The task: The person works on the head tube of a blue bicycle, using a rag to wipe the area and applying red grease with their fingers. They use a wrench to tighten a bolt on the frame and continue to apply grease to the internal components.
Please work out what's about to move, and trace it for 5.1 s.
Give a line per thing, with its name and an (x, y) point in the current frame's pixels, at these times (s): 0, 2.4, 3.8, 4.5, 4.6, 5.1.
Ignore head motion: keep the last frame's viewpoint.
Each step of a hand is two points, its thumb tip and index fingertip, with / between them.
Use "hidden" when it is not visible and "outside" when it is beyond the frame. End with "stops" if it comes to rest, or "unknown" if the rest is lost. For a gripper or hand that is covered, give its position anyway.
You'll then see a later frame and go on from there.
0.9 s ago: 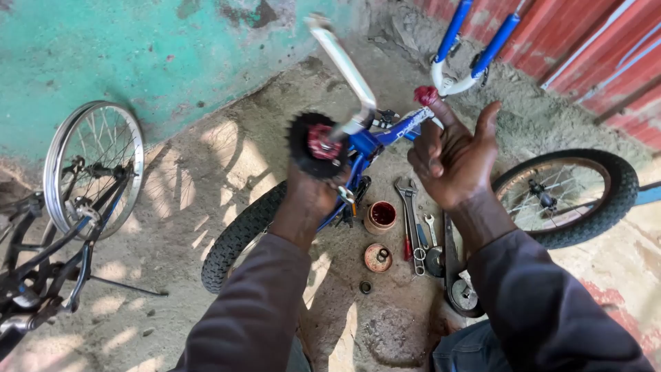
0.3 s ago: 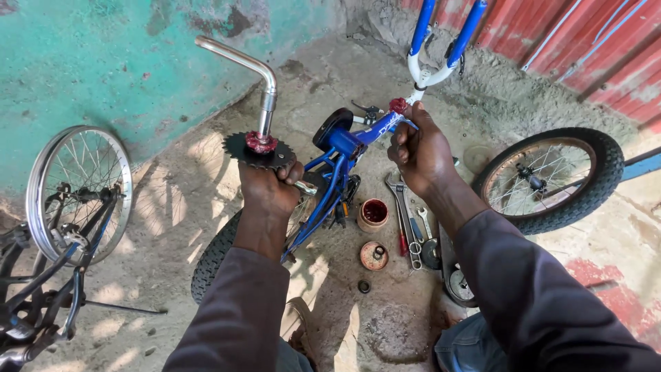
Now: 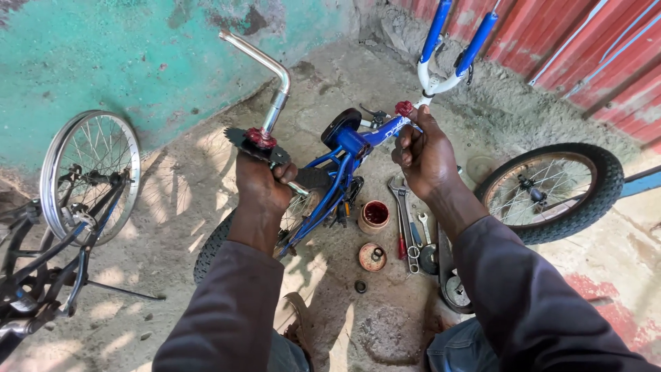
one-piece crank with black sprocket: (259, 144) (327, 256) (329, 249) hidden hidden hidden
blue and white child's bicycle: (352, 145) hidden (360, 192) (370, 199) stops
left hand: (248, 129)/(262, 145) (325, 254)/(327, 262) (332, 202)/(319, 208) (337, 209)/(335, 189) (337, 210)/(334, 193) (337, 215)/(336, 196)

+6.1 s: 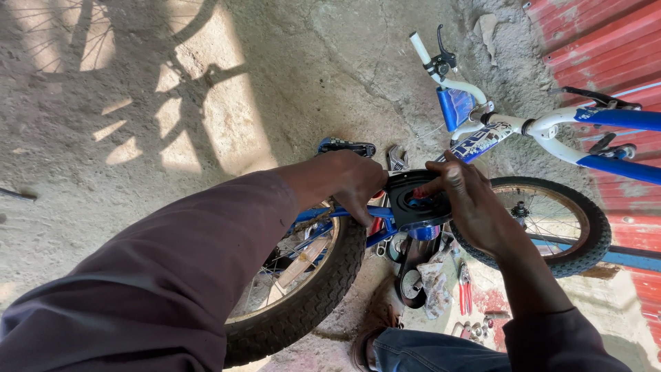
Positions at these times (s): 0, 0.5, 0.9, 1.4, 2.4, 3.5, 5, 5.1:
right hand: (458, 165)/(427, 177) (450, 161)/(411, 202) (429, 164)/(411, 199) (421, 166)/(410, 199) (471, 154)/(413, 149) (470, 173)/(426, 194) (439, 159)/(420, 151) (441, 164)/(421, 154)

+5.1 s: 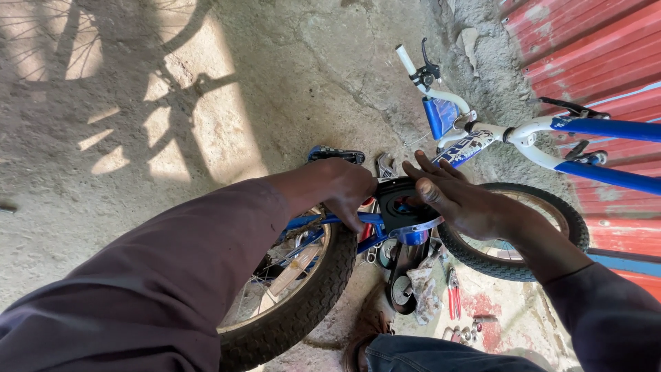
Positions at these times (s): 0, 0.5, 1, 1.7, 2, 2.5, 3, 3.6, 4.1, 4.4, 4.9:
left hand: (362, 236)/(352, 204) (366, 237)/(353, 205) (366, 238)/(357, 204) (369, 236)/(356, 204) (367, 236)/(353, 205) (365, 237)/(354, 204) (366, 239)/(365, 203) (366, 238)/(356, 202) (366, 238)/(357, 204) (366, 237)/(363, 202) (368, 234)/(357, 204)
right hand: (426, 174)/(407, 165) (429, 195)/(403, 177) (419, 152)/(400, 178) (440, 162)/(416, 190) (446, 180)/(416, 184) (440, 189)/(417, 202) (445, 189)/(414, 199) (450, 191)/(409, 202) (451, 192)/(415, 208) (461, 187)/(421, 212) (451, 189)/(424, 203)

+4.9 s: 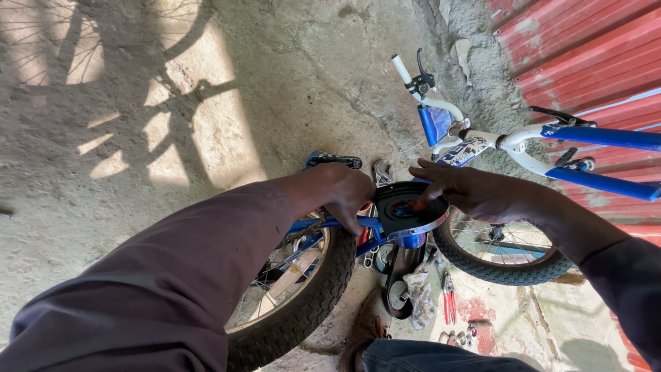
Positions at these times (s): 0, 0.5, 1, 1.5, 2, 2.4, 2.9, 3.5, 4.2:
blue and white child's bicycle: (408, 230) (409, 232) (453, 232) (633, 315) outside outside stops
dirty white rag: (419, 296) (419, 296) (419, 296) (419, 296) (419, 296) (418, 318) (416, 296) (469, 210) (440, 157)
left hand: (363, 237)/(353, 207) (364, 240)/(354, 208) (371, 216)/(354, 185) (377, 154)/(366, 123) (522, 173)/(521, 155) (472, 308)/(467, 291) (431, 290)/(414, 284) (535, 224)/(514, 224) (501, 226)/(517, 205)
right hand: (444, 191)/(418, 205) (434, 203)/(408, 212) (420, 187)/(412, 156) (441, 135)/(431, 122) (495, 183)/(512, 151) (453, 325)/(465, 316) (446, 321)/(451, 308) (580, 308)/(608, 300) (659, 338)/(650, 238)

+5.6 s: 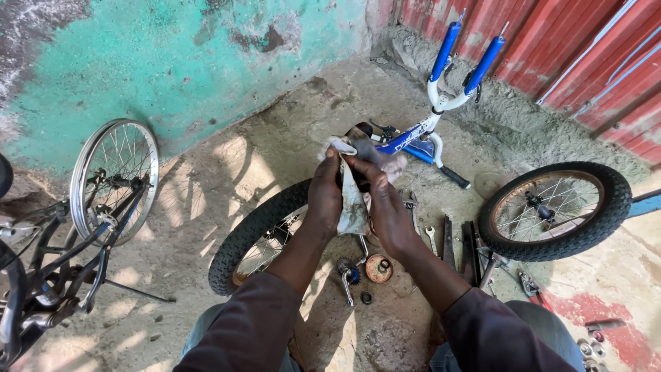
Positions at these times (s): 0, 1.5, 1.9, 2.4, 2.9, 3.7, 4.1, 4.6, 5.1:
blue and white child's bicycle: (378, 153) (378, 153) (378, 153) (378, 153) (378, 153) (378, 153) (378, 153) (365, 156) (366, 149)
dirty white rag: (351, 186) (360, 171) (362, 198) (371, 208) (370, 199) (358, 211) (377, 196) (442, 209) (449, 235)
left hand: (332, 151)/(353, 164) (360, 171)/(376, 183) (329, 165)/(341, 167) (361, 175)/(372, 174) (357, 164)/(362, 190) (340, 163)/(348, 180) (361, 172)/(383, 190) (313, 206)/(297, 179) (270, 203)/(264, 186)
right hand: (383, 180)/(350, 157) (364, 168)/(360, 184) (370, 177)/(357, 174) (368, 177)/(353, 162) (371, 183)/(362, 182) (350, 196)/(347, 195) (373, 189)/(387, 179) (447, 186)/(450, 186) (452, 216)/(457, 213)

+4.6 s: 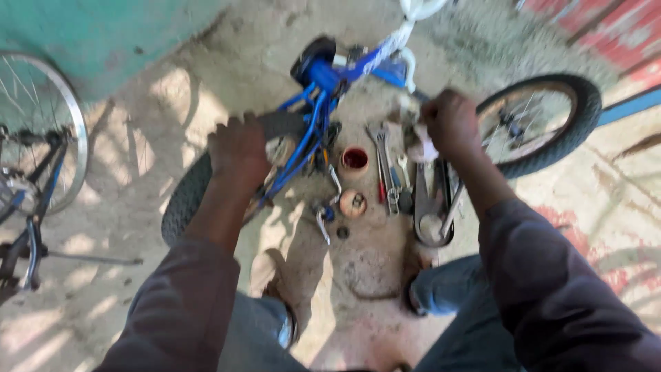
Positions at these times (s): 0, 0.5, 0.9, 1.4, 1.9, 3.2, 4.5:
one-piece crank with black sprocket: (325, 212) (325, 212) (325, 212) (325, 212) (325, 212) (325, 204) (327, 99)
dirty white rag: (418, 139) (424, 167) (407, 156) stops
left hand: (273, 150)/(250, 119) (220, 150)/(209, 130) (281, 139)/(263, 108) (329, 171)/(319, 151) (329, 173)/(323, 165) (317, 162)/(314, 167) (295, 78)/(310, 79)
right hand: (422, 113)/(425, 113) (426, 146)/(431, 143) (428, 149)/(433, 148) (389, 224)/(396, 219) (337, 220)/(345, 214) (333, 203)/(339, 199) (393, 90)/(384, 87)

